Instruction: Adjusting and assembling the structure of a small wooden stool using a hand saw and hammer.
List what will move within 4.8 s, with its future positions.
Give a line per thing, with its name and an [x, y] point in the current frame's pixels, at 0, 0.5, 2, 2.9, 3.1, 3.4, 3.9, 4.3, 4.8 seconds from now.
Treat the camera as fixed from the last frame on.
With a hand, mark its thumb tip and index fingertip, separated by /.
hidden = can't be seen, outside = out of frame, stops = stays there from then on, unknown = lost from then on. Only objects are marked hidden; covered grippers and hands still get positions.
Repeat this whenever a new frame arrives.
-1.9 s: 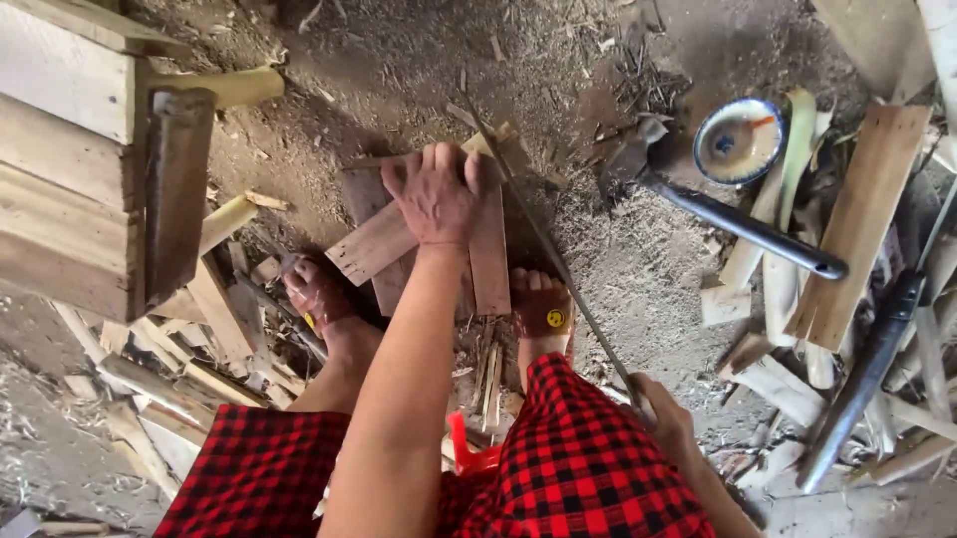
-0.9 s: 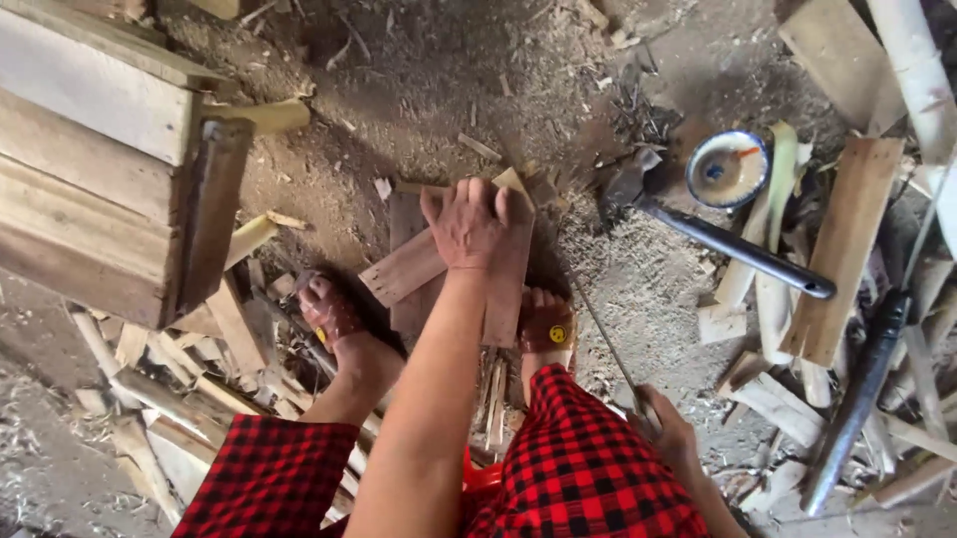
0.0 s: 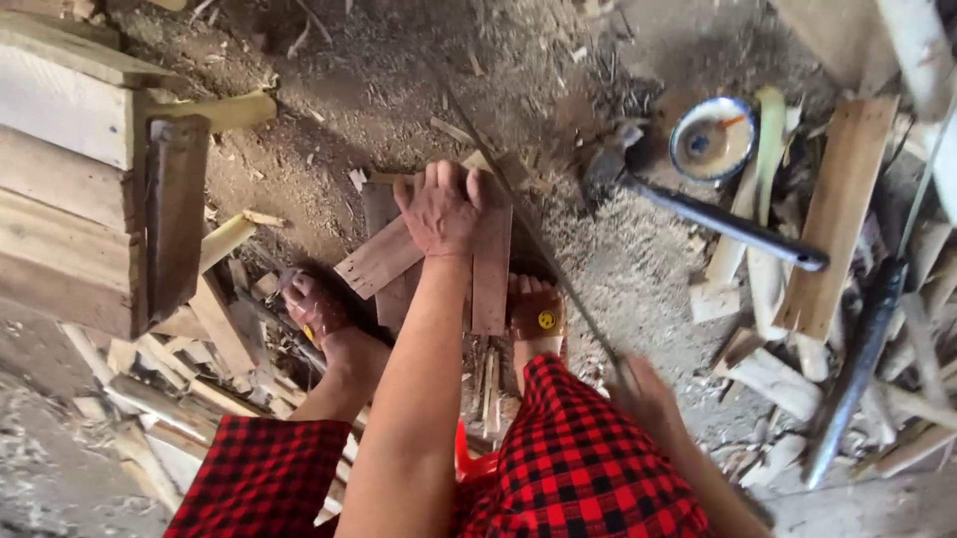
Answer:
hand saw: [535, 232] [563, 274] [558, 290] [552, 280] [486, 169] [512, 207] [503, 194] [562, 274] [538, 253]
flat wooden plank: [414, 236] [411, 234] [399, 238] [400, 244] [412, 241] [407, 245] [408, 249] [420, 248] [434, 263]
left hand: [473, 167]/[453, 177] [473, 165]/[453, 173] [461, 163]/[446, 178] [457, 165]/[445, 177] [457, 165]/[445, 179] [461, 166]/[449, 180] [460, 163]/[450, 171] [475, 185]/[461, 185] [478, 198]/[477, 204]
right hand: [600, 376]/[606, 345] [626, 399]/[632, 370] [610, 387]/[617, 355] [602, 378]/[617, 352] [559, 301]/[560, 286] [586, 332]/[585, 311] [563, 285]/[565, 254] [621, 378]/[622, 350] [615, 383]/[617, 357]

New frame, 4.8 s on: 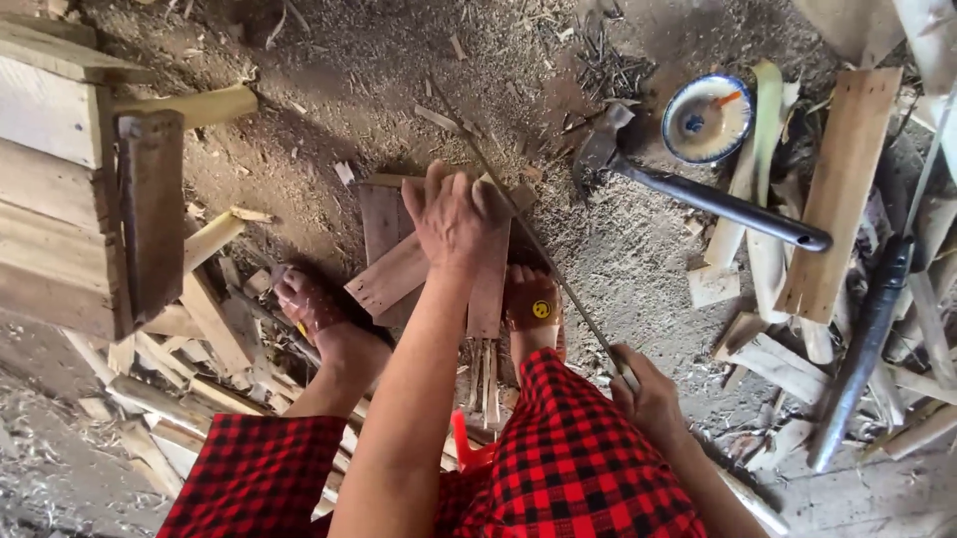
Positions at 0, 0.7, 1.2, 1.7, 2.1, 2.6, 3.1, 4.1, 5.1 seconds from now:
hand saw: [535, 242] [512, 183] [531, 205] [579, 274] [575, 275] [600, 287] [547, 178] [531, 182] [531, 182]
flat wooden plank: [429, 251] [437, 250] [431, 247] [429, 242] [426, 246] [427, 245] [435, 284] outside [180, 358]
left hand: [475, 184]/[474, 190] [486, 165]/[477, 181] [489, 165]/[479, 180] [488, 165]/[479, 181] [486, 168]/[481, 187] [493, 172]/[483, 180] [467, 232]/[470, 243] outside [202, 405]/[222, 362]
right hand: [611, 374]/[613, 348] [589, 319]/[601, 284] [618, 347]/[627, 315] [632, 386]/[641, 349] [628, 370]/[633, 337] [635, 370]/[648, 340] [592, 311]/[601, 278] outside [411, 216]/[383, 200]

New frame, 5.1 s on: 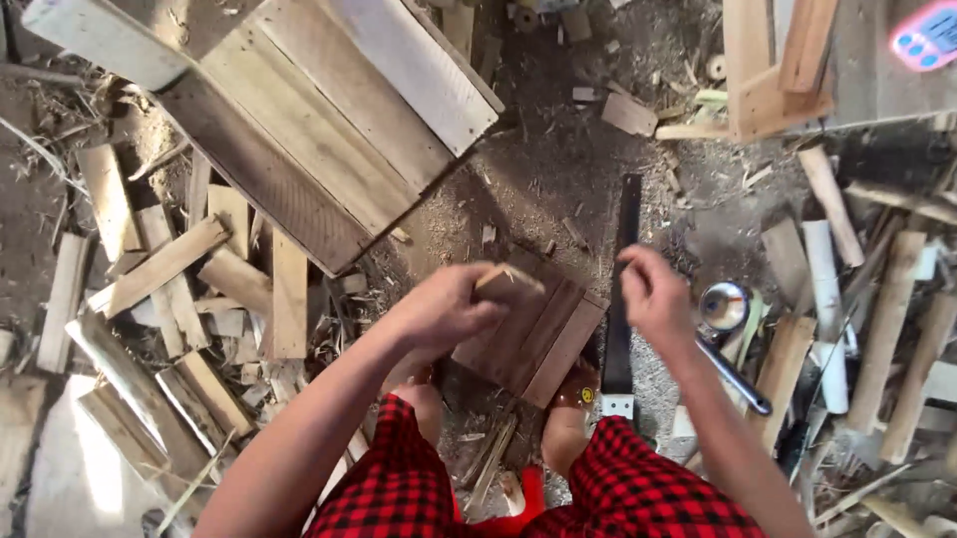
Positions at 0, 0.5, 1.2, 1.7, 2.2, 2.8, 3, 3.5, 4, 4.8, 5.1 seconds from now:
flat wooden plank: [501, 287] [433, 340] [424, 324] [415, 308] [476, 498] outside outside outside [379, 517] [401, 338] [376, 317]
curved machete with dark handle: [808, 396] [808, 396] [826, 459] [842, 469] outside outside outside outside [674, 503] [843, 408] [843, 408]
small dark wooden stool: [531, 332] [531, 332] [531, 332] [531, 332] [531, 332] [531, 332] [531, 332] [531, 332] [531, 332] [531, 332] [524, 294]
left hand: [508, 315]/[512, 301] [498, 350]/[503, 338] unknown
right hand: [621, 276]/[613, 263] [544, 335]/[556, 352] [783, 517]/[808, 507] [794, 503]/[778, 493] outside outside outside outside/[468, 536] [865, 421]/[847, 444] [681, 359]/[679, 325] [579, 298]/[587, 300]

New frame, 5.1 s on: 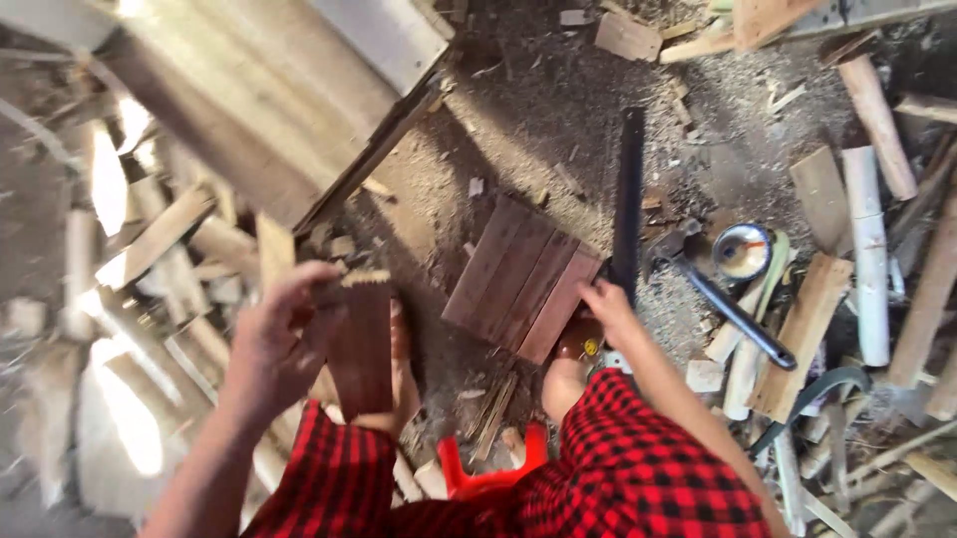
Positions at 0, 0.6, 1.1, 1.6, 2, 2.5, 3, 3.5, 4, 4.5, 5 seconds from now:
flat wooden plank: [363, 344] [453, 292] [543, 16] outside [739, 252] [682, 273] [683, 334] [645, 269] [755, 255] [718, 186] [499, 217]
small dark wooden stool: [522, 279] [534, 21] stops
light wooden chair-like stool under construction: [277, 90] [277, 90] [293, 45] outside [436, 154] [460, 207] [478, 239] [450, 218] [537, 209] [463, 183] [403, 143]
left hand: [340, 313]/[340, 269] [426, 267]/[425, 239] [377, 222]/[335, 165] [364, 186]/[364, 150] [425, 274]/[448, 224] [417, 295]/[431, 285] [427, 352]/[432, 311] [402, 299]/[413, 299] [488, 261]/[491, 264] [404, 277]/[410, 283] [351, 250]/[365, 207]
right hand: [579, 281]/[586, 281] [529, 283]/[509, 226] [534, 6]/[514, 17] outside [775, 208]/[739, 183] [689, 263]/[667, 235] [692, 328]/[673, 291] [658, 246]/[630, 231] [781, 237]/[755, 215] [699, 203]/[677, 151] [452, 278]/[424, 217]

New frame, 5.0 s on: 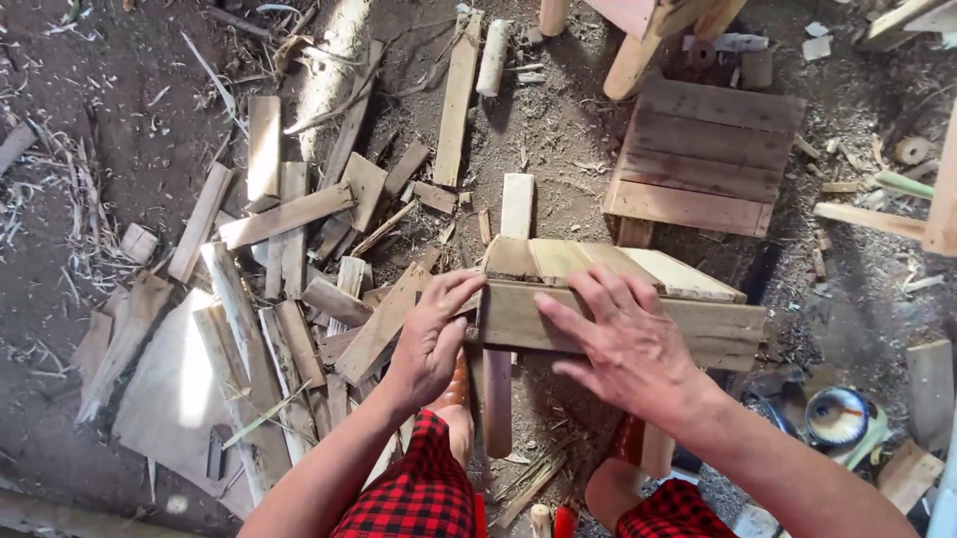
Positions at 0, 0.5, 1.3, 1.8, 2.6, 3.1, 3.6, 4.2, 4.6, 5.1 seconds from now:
flat wooden plank: [621, 326] [606, 339] [600, 342] [606, 349] [605, 346] [611, 310] [607, 334] [608, 369] [619, 336] [570, 333]
light wooden chair-like stool under construction: [598, 272] [602, 286] [595, 287] [593, 291] [592, 287] [601, 265] [603, 275] [599, 297] [600, 283] [562, 285]
left hand: [465, 315]/[487, 275] [495, 370]/[486, 288] [472, 370]/[475, 289] [474, 364]/[475, 294] [483, 365]/[475, 293] [537, 354]/[550, 272] [545, 366]/[557, 295] [542, 393]/[551, 329] [518, 381]/[515, 295] [416, 317]/[456, 300]
right hand: [548, 364]/[539, 297] [700, 402]/[738, 317] [692, 401]/[721, 328] [700, 405]/[730, 319] [700, 396]/[729, 322] [629, 362]/[644, 294] [626, 374]/[629, 310] [616, 399]/[619, 354] [726, 344]/[733, 303] [641, 340]/[652, 284]

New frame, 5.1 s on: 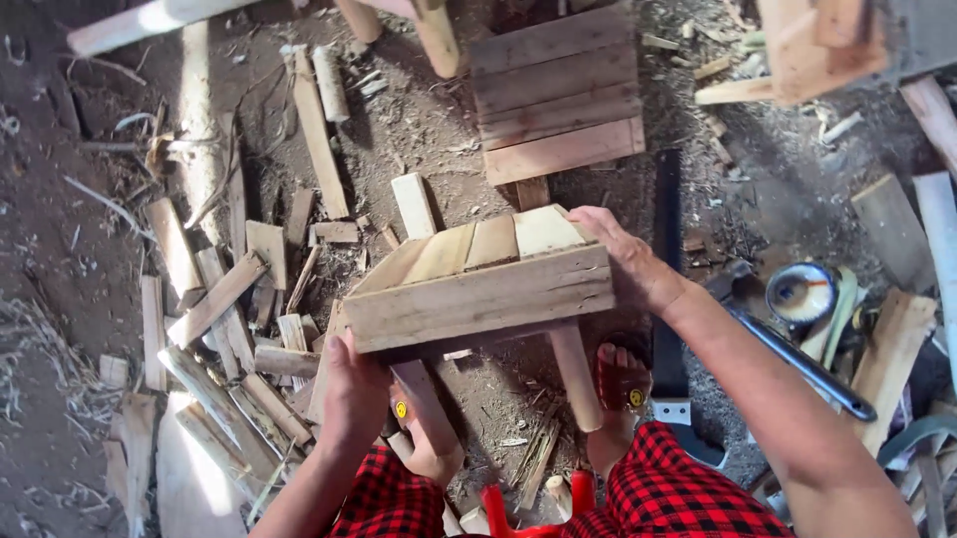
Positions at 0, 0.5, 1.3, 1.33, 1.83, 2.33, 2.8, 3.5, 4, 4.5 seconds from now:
flat wooden plank: [478, 302] [472, 284] [429, 278] [429, 278] [433, 241] [429, 249] [429, 249] [406, 304] [464, 302] [483, 282]
light wooden chair-like stool under construction: [471, 254] [485, 233] [448, 241] [450, 240] [482, 224] [468, 217] [451, 217] [440, 271] [487, 278] [495, 285]
left hand: [333, 339]/[383, 306] [355, 174]/[403, 215] [404, 361]/[412, 332] [420, 373]/[431, 346] [493, 345]/[482, 283] [466, 327]/[440, 259] [247, 156]/[287, 179] [322, 247]/[359, 268] [405, 247]/[429, 258] [503, 262]/[455, 185]
right hand: [582, 275]/[563, 216] [560, 347]/[560, 299] [546, 320]/[531, 292] [548, 318]/[532, 290] [551, 320]/[534, 292] [563, 307]/[546, 282] [535, 304]/[512, 261] [544, 184]/[545, 176] [578, 93]/[581, 56] [519, 217]/[508, 171]

